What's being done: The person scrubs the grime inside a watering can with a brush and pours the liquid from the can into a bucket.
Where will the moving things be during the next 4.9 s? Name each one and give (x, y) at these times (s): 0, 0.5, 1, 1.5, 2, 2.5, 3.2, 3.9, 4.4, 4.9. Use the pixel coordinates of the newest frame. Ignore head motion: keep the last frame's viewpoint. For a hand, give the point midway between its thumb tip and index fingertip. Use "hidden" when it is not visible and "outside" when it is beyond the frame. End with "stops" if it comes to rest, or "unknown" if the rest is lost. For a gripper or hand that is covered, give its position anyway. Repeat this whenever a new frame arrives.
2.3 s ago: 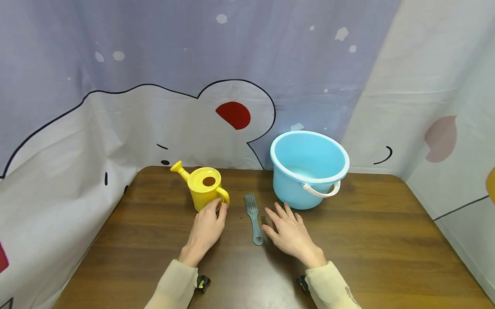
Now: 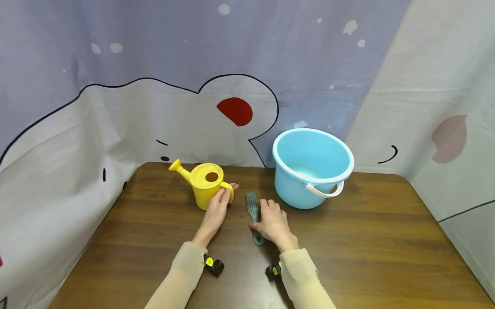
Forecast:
yellow watering can: (207, 185) (207, 185) (207, 185) (207, 185) (209, 186) (212, 189) (220, 192) (223, 193) stops
gray-green scrub brush: (254, 217) (259, 215) (259, 214) (261, 207) (259, 199) (260, 190) (250, 189) (250, 192) (248, 197) (243, 199)
left hand: (232, 187) (233, 185) (233, 187) (231, 192) (227, 197) (218, 207) (218, 214) (219, 216) (215, 216) (220, 219)
right hand: (254, 212) (260, 219) (262, 221) (265, 209) (264, 202) (268, 197) (262, 191) (260, 192) (254, 197) (244, 199)

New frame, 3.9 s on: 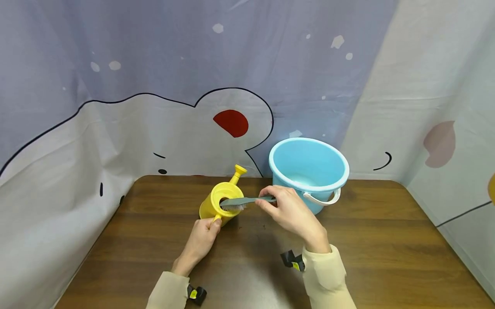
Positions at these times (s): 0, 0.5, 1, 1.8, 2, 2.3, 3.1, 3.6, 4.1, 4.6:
gray-green scrub brush: (247, 201) (245, 205) (241, 208) (239, 213) stops
right hand: (258, 201) (252, 206) (242, 208) (237, 211) (239, 212) (239, 213) (244, 212) (238, 211) (236, 212) (243, 210)

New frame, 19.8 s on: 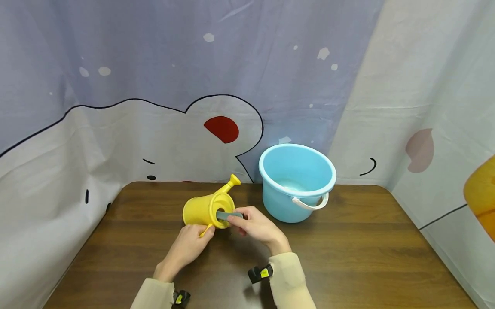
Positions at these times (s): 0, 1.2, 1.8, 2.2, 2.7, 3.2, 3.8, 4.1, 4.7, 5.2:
right hand: (230, 222) (227, 219) (238, 220) (235, 212) (226, 213) (226, 213) (228, 215) (232, 216) stops

